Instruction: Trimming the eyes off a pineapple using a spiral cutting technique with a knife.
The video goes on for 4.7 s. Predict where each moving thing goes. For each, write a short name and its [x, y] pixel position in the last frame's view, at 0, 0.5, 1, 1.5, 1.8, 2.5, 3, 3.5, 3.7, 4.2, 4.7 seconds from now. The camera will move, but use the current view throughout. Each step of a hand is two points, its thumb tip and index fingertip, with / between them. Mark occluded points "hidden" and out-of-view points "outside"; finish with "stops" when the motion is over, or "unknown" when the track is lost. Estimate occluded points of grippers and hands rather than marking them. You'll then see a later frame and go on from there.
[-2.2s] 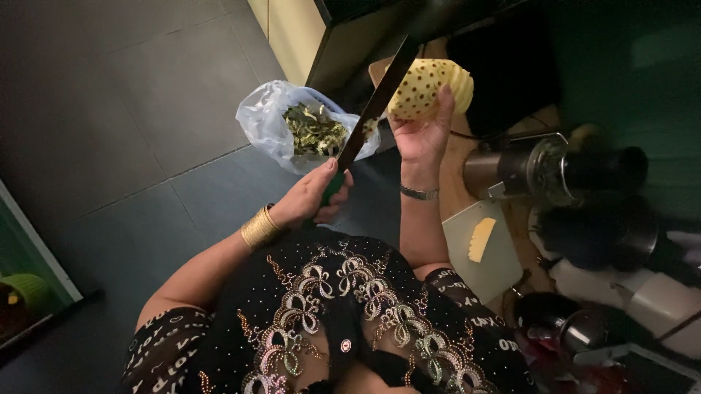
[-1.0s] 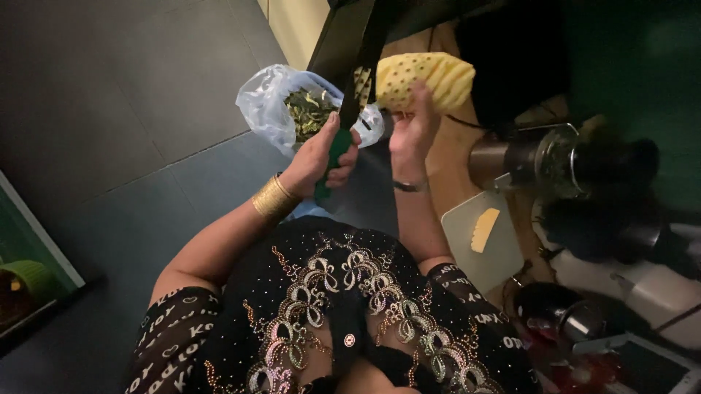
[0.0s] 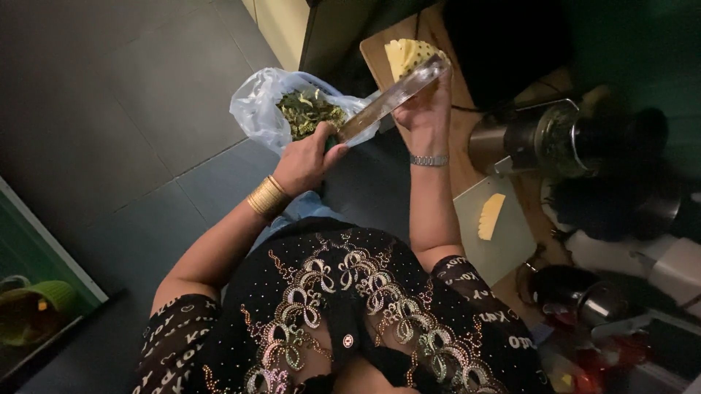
peeled pineapple: [416, 67] [415, 66] [395, 75] [401, 59] [401, 61] [389, 69] [417, 50] [420, 49] [422, 50] [423, 52] [420, 58]
large knife with green handle: [379, 107] [374, 112] [379, 92] [362, 87] [368, 83] [357, 85] [368, 79] [373, 77] [376, 83] [375, 86] [366, 83]
left hand: [344, 147]/[334, 137] [339, 153]/[326, 146] [351, 131]/[336, 130] [330, 125]/[329, 141] [329, 129]/[334, 147] [335, 114]/[341, 133] [337, 121]/[336, 132] [339, 129]/[339, 138] [341, 135]/[344, 142] [343, 135]/[343, 145] [340, 122]/[352, 142]
right hand: [447, 66]/[401, 57] [441, 59]/[409, 67] [419, 66]/[386, 67] [421, 47]/[398, 59] [422, 50]/[403, 60] [401, 60]/[391, 66] [420, 58]/[422, 45] [419, 61]/[426, 46] [420, 61]/[429, 45] [420, 64]/[432, 49] [415, 64]/[427, 50]

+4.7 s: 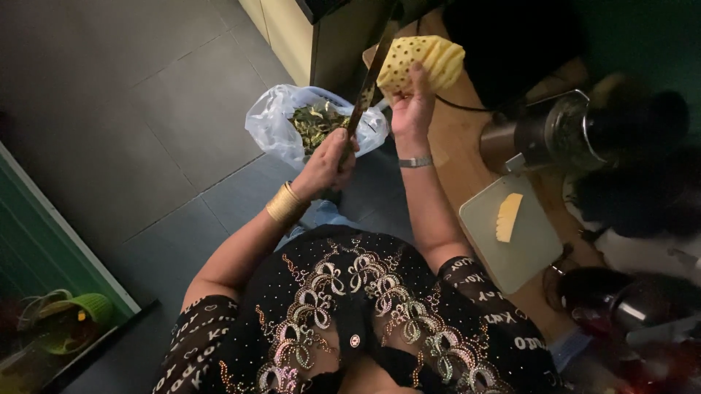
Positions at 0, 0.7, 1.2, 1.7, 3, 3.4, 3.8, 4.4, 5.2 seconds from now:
peeled pineapple: [421, 63] [420, 56] [413, 69] [414, 88] [413, 97] [414, 94] [418, 98] [409, 95] [363, 117]
large knife with green handle: [366, 92] [362, 95] [348, 88] [362, 105] [357, 101] [360, 105] [356, 112] [331, 108] [322, 125]
left hand: [343, 130]/[356, 149] [336, 130]/[355, 155] [334, 114]/[356, 141] [339, 152]/[351, 166] [323, 144]/[345, 176] [323, 150]/[344, 183] [322, 154]/[344, 188] [318, 126]/[328, 147] [312, 129]/[322, 154]
right hand: [415, 70]/[428, 56] [418, 64]/[422, 50] [401, 69]/[421, 62] [400, 104]/[418, 80] [399, 128]/[421, 88] [399, 122]/[419, 85] [392, 129]/[417, 89] [404, 109]/[411, 88] [377, 120]/[361, 110]

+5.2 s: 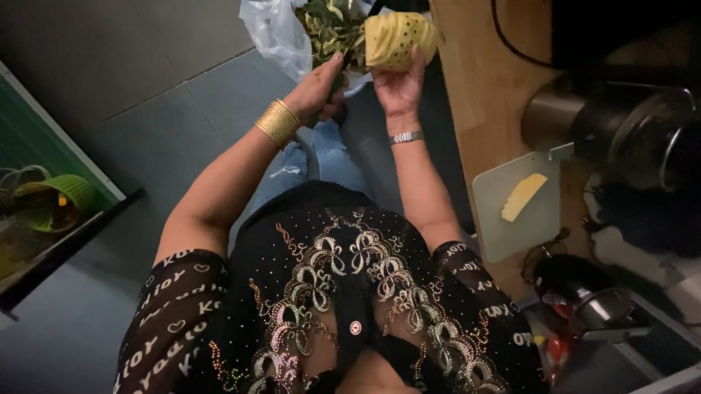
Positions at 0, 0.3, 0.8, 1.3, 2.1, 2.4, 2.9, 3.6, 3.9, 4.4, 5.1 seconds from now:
peeled pineapple: [400, 41] [399, 33] [392, 42] [425, 14] [528, 33] [507, 33] [513, 32] [525, 32] [523, 34] [500, 29] [500, 24]
large knife with green handle: [350, 49] [353, 49] [343, 26] [390, 69] [375, 66] [440, 59] [436, 76] [432, 74] [431, 74] [443, 59] [429, 58]
left hand: [338, 53]/[344, 86] [340, 52]/[346, 88] [322, 39]/[336, 75] [354, 108]/[337, 103] [340, 124]/[356, 113] [363, 128]/[366, 123] [377, 129]/[366, 117] [380, 121]/[369, 109] [380, 122]/[368, 107] [398, 105]/[391, 112] [378, 101]/[388, 128]
right hand: [416, 51]/[398, 29] [421, 48]/[391, 22] [410, 50]/[384, 33] [453, 13]/[426, 7] [589, 61]/outside [544, 44]/outside [531, 48]/outside [555, 34]/[545, 14] [554, 38]/[541, 19] [514, 34]/[519, 6] [513, 33]/outside

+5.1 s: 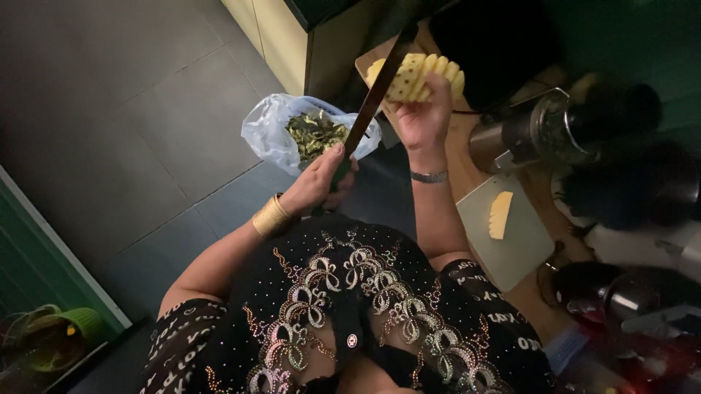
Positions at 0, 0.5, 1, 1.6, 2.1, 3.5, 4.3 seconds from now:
large knife with green handle: [370, 106] [349, 108] [378, 114] [378, 111] [377, 98] [364, 95] [350, 107]
left hand: [340, 144]/[357, 168] [335, 134]/[343, 148] [350, 160]/[340, 164] [349, 161]/[341, 162] [356, 136]/[347, 147] [337, 136]/[353, 163] [334, 139]/[340, 149]
right hand: [425, 79]/[420, 64] [412, 76]/[416, 55] [429, 81]/[428, 56] [433, 79]/[433, 56] [412, 83]/[414, 65] [420, 81]/[419, 60] [426, 77]/[419, 67]

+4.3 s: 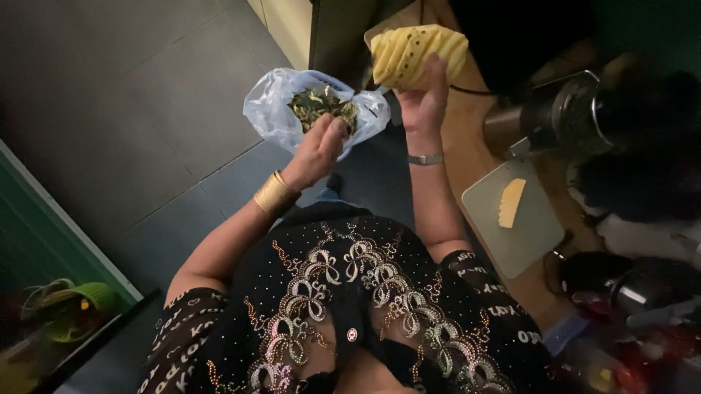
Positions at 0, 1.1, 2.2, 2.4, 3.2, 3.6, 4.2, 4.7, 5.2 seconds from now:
peeled pineapple: [418, 57] [425, 57] [431, 52] [433, 53] [410, 71] [429, 107] [368, 88] [358, 79] [369, 73]
large knife with green handle: [357, 90] [381, 93] [371, 84] [372, 85] [355, 76] [339, 90] [321, 92] [324, 76] [326, 71]
left hand: [339, 125]/[346, 134] [350, 145]/[353, 156] [334, 125]/[358, 164] [333, 126]/[357, 165] [328, 97]/[355, 132] [320, 121]/[332, 141] [306, 103]/[317, 130] [307, 79]/[323, 110] [307, 82]/[321, 111]
right hand: [440, 57]/[433, 45] [428, 67]/[452, 39] [437, 71]/[455, 35] [438, 74]/[456, 38] [403, 96]/[430, 61] [460, 116]/[434, 89] [396, 85]/[367, 67] [387, 75]/[346, 53] [401, 72]/[364, 49]

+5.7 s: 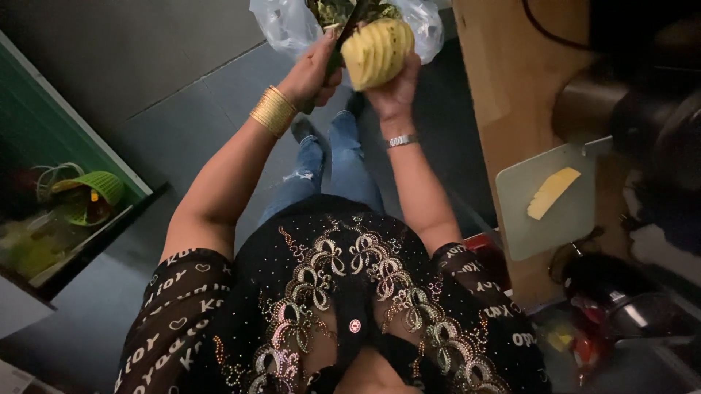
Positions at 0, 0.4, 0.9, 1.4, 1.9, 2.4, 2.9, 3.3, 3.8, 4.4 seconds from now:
peeled pineapple: [378, 53] [427, 26] [442, 64] [449, 37] [446, 38] [424, 42] [431, 39] [392, 57] [433, 35] [444, 28]
large knife with green handle: [350, 24] [345, 18] [340, 56] [401, 92] [397, 93] [412, 66] [394, 64] [379, 47] [405, 81] [402, 85]
left hand: [329, 31]/[342, 64] [320, 50]/[336, 76] [313, 95]/[334, 112] [358, 149]/[347, 141] [357, 146]/[344, 139] [369, 127]/[359, 128] [349, 118]/[360, 142] [350, 94]/[367, 125] [363, 137]/[349, 136] [361, 139]/[345, 135]
right hand: [413, 54]/[382, 24] [457, 51]/[449, 5] [480, 73]/[456, 20] [458, 49]/[471, 20] [468, 52]/[466, 26] [438, 48]/[442, 26] [457, 38]/[444, 23] [413, 51]/[404, 37] [469, 44]/[470, 7] [475, 44]/[468, 13]

